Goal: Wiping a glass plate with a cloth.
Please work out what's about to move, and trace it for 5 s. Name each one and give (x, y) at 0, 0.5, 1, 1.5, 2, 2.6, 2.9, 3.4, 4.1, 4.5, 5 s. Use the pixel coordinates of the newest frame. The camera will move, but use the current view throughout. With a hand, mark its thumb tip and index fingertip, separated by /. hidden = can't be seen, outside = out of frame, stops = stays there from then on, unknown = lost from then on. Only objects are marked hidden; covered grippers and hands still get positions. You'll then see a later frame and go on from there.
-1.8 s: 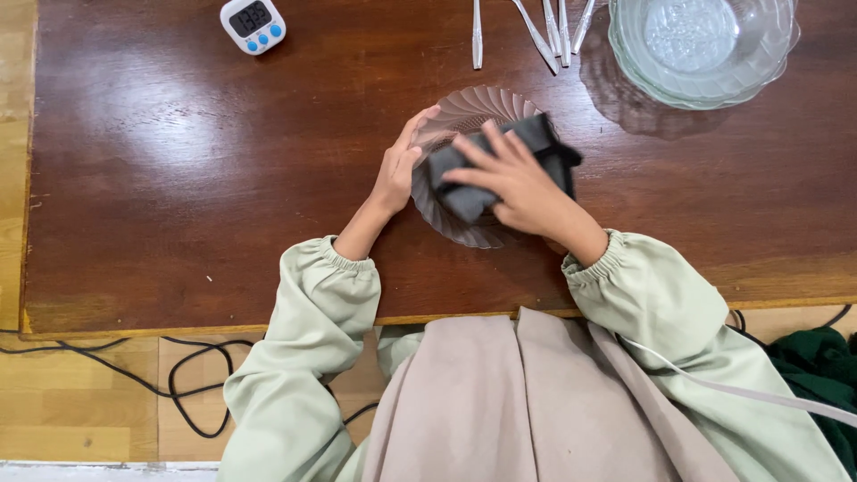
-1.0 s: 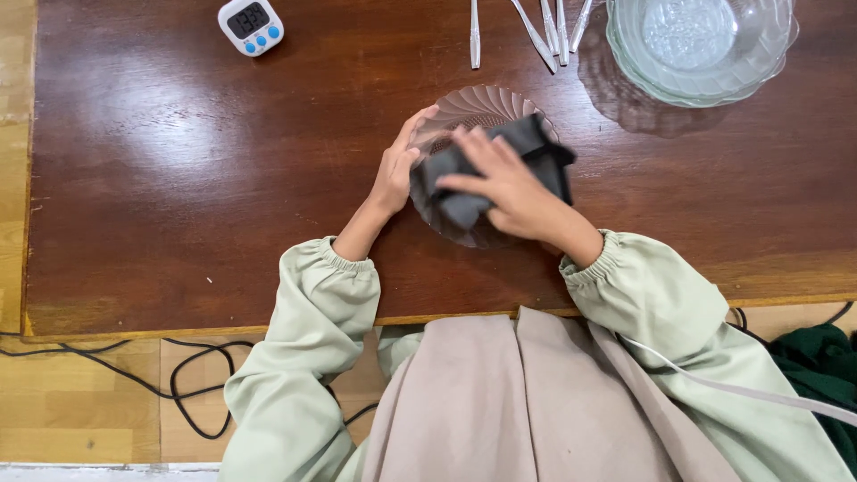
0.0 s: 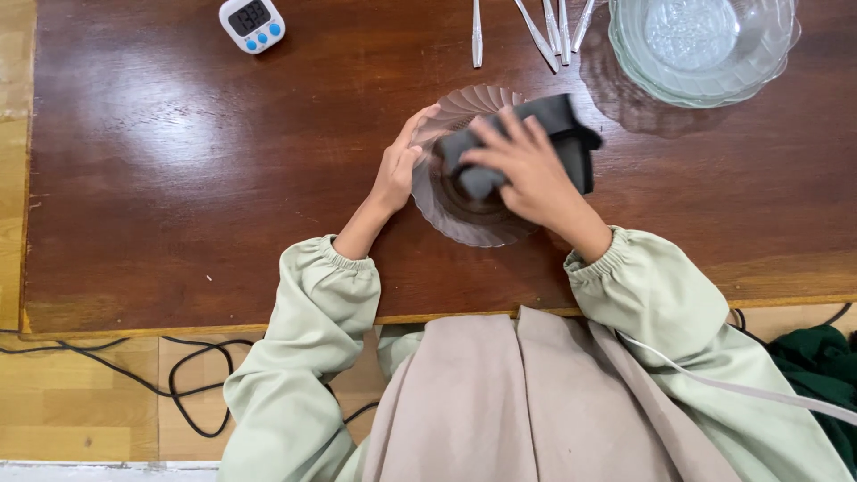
clear glass plate: (487, 166) (489, 164) (489, 165) (492, 163) (489, 164) (491, 164) (487, 165) (488, 164) (481, 132) (480, 131) (466, 145)
folded dark gray cloth: (522, 150) (478, 198) (533, 138) (479, 191) (497, 174) (481, 190) (501, 173) (490, 192) (515, 142) (528, 137) (572, 100)
left hand: (419, 148)/(435, 106) (424, 150)/(437, 102) (427, 154)/(435, 105) (431, 153)/(442, 104) (425, 152)/(439, 104) (426, 152)/(440, 106) (421, 147)/(439, 106) (421, 140)/(437, 103) (409, 127)/(426, 121) (396, 116)/(409, 122) (386, 114)/(404, 124)
right hand: (513, 186)/(469, 157) (502, 235)/(438, 228) (519, 163)/(482, 123) (500, 224)/(435, 210) (478, 218)/(439, 180) (483, 225)/(431, 203) (456, 240)/(442, 169) (472, 228)/(422, 185) (541, 147)/(546, 122) (574, 101)/(543, 100) (584, 119)/(590, 94)

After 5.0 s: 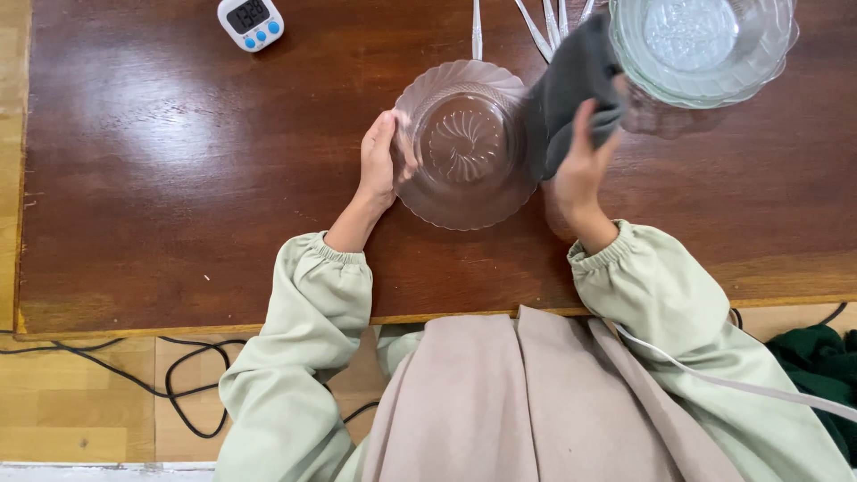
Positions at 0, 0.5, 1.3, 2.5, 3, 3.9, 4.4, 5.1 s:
clear glass plate: (466, 145) (465, 145) (468, 160) (471, 158) (467, 161) (470, 163) (472, 164) (478, 164)
folded dark gray cloth: (572, 99) (470, 174) (480, 155) (468, 180) (534, 94) (497, 137) (533, 96) (534, 99)
left hand: (386, 113)/(403, 123) (392, 120)/(412, 128) (412, 127)/(422, 132) (414, 132)/(417, 134) (414, 131)/(419, 133) (418, 129)/(425, 133) stops
right hand: (584, 118)/(590, 94) (447, 224)/(408, 209) (456, 178)/(436, 153) (450, 204)/(426, 190) (522, 107)/(524, 101) (468, 172)/(462, 130) (518, 110)/(523, 88) (520, 110)/(525, 81)

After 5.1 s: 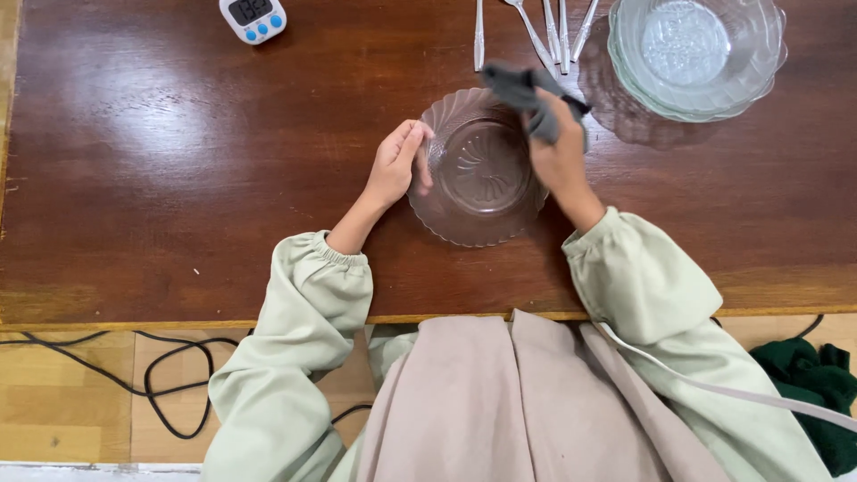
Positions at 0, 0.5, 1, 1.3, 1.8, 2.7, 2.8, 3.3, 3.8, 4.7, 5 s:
clear glass plate: (478, 167) (482, 163) (473, 180) (475, 186) (480, 183) (477, 177) (469, 158) (459, 148) stops
folded dark gray cloth: (536, 106) (447, 203) (519, 119) (452, 210) (535, 109) (534, 99) (525, 116) (484, 149) (450, 215) (452, 198) (535, 100)
left hand: (415, 130)/(432, 134) (414, 127)/(429, 136) (421, 131)/(432, 143) (421, 132)/(438, 145) (425, 136)/(440, 146) (421, 130)/(438, 132) (405, 119)/(421, 122) (391, 117)/(400, 121) (398, 120)/(402, 117) (404, 125)/(404, 117) (408, 123)/(405, 120)
right hand: (522, 116)/(528, 87) (445, 241)/(414, 223) (516, 133)/(505, 103) (447, 257)/(413, 241) (529, 138)/(522, 101) (531, 109)/(524, 107) (513, 129)/(512, 91) (461, 163)/(457, 123) (436, 240)/(404, 238) (436, 215)/(409, 207) (520, 116)/(532, 91)

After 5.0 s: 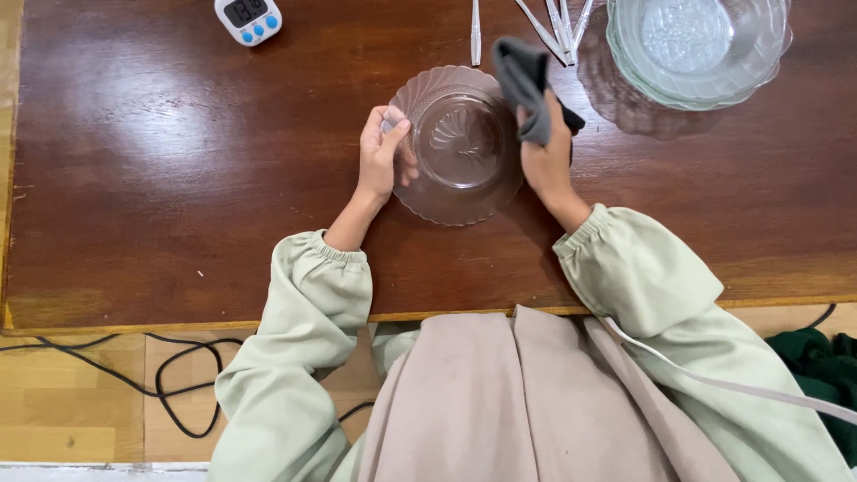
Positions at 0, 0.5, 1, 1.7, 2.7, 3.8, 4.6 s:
clear glass plate: (455, 145) (460, 144) (458, 146) (459, 147) (461, 151) (466, 161) (468, 161)
folded dark gray cloth: (532, 94) (453, 200) (520, 120) (525, 116) (500, 133) (466, 145) (451, 184)
left hand: (404, 121)/(402, 117) (405, 123)/(405, 117) (406, 123)/(407, 120) (404, 123)/(404, 118) (409, 125)/(409, 123) (394, 118)/(420, 125) (388, 119)/(416, 128)
right hand: (516, 110)/(528, 84) (438, 229)/(411, 232) (491, 130)/(494, 99) (521, 116)/(498, 96) (472, 151)/(467, 124) (461, 208)/(424, 148) (428, 211)/(406, 201)

